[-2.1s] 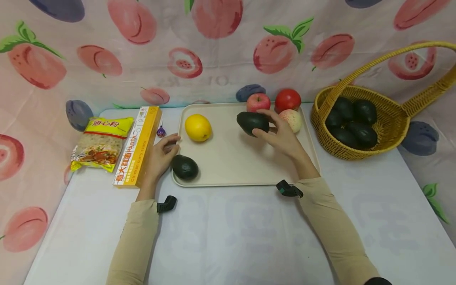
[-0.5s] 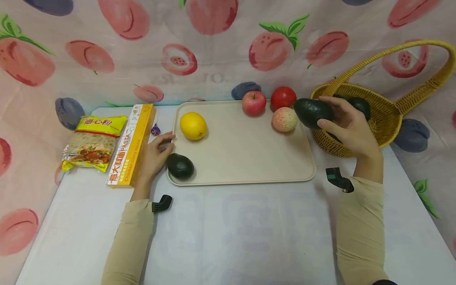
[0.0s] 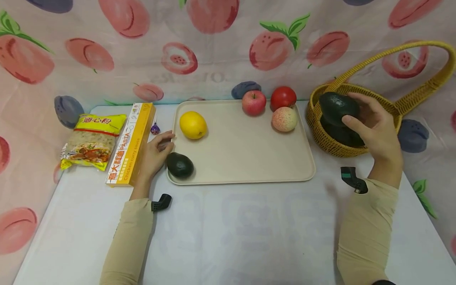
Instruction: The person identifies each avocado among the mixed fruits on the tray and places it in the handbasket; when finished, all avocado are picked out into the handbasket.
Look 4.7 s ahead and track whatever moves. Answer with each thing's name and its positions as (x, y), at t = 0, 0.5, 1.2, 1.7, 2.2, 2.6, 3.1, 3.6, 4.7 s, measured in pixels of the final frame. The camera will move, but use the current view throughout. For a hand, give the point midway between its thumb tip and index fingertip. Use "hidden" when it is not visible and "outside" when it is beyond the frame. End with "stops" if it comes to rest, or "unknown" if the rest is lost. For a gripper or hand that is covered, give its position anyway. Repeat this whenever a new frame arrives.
dark green avocado: (339, 108) (365, 106) (387, 111) (386, 112) (380, 109) (377, 113) (376, 114) (373, 117) (372, 120)
right hand: (348, 109) (374, 107) (393, 109) (387, 107) (383, 108) (380, 113) (379, 117) (373, 115) (375, 106)

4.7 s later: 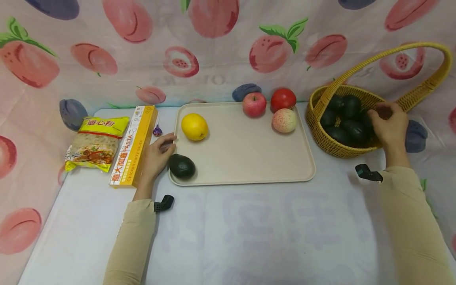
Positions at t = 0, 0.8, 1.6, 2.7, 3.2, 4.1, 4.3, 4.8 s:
dark green avocado: (182, 166) (182, 166) (182, 166) (182, 166) (182, 166) (185, 164) (188, 159) (207, 146)
right hand: (373, 107) (341, 116) (294, 125) (225, 145) (197, 157) (188, 161) (192, 157) (211, 145)

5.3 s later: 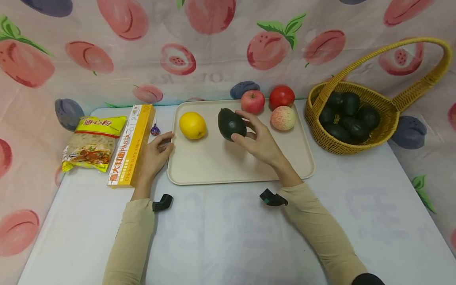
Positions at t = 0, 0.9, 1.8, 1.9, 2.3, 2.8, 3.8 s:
dark green avocado: (232, 125) (266, 107) (312, 90) (318, 89) (347, 86) (376, 92) (352, 107)
right hand: (235, 125) (269, 106) (319, 91) (326, 90) (357, 86) (383, 93) (357, 107)

